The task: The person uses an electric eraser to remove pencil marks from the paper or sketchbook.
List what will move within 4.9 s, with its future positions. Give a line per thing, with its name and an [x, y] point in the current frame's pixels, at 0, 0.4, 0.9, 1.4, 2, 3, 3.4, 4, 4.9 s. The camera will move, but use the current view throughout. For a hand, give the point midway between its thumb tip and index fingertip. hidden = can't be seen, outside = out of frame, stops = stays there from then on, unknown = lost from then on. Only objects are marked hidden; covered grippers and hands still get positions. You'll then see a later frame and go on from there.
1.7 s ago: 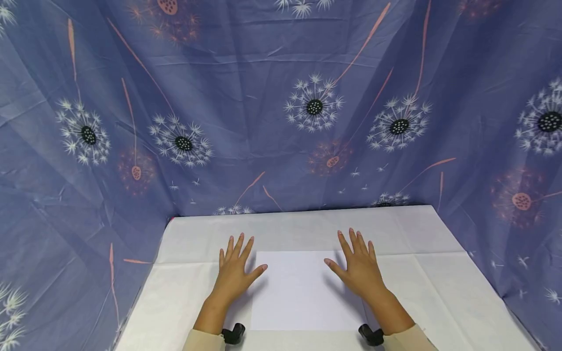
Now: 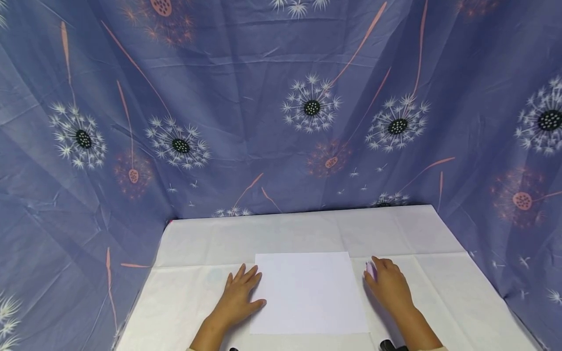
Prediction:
lilac electric eraser: [371, 271] [374, 274] [375, 276] [371, 272] [363, 272] [362, 284] [364, 288] stops
white sheet of paper: [307, 292] [307, 290] [307, 285] [308, 283] hidden [308, 275] stops
right hand: [375, 267] [378, 275] [381, 278] [377, 275] [368, 271] [363, 285] [365, 289] stops

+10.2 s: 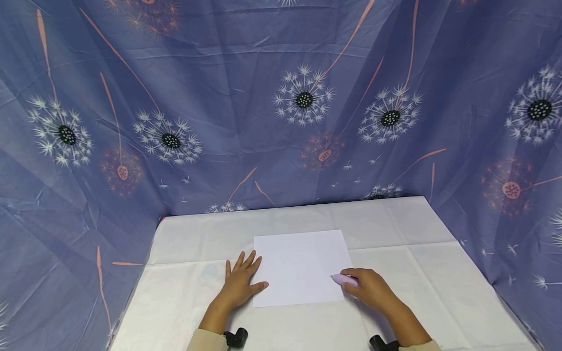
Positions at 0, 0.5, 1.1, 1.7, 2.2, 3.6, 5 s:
lilac electric eraser: [344, 280] [347, 280] [340, 280] [334, 280] [338, 280] [335, 281] [332, 280]
right hand: [348, 282] [350, 282] [344, 282] [338, 282] [341, 282] [338, 282] [336, 282]

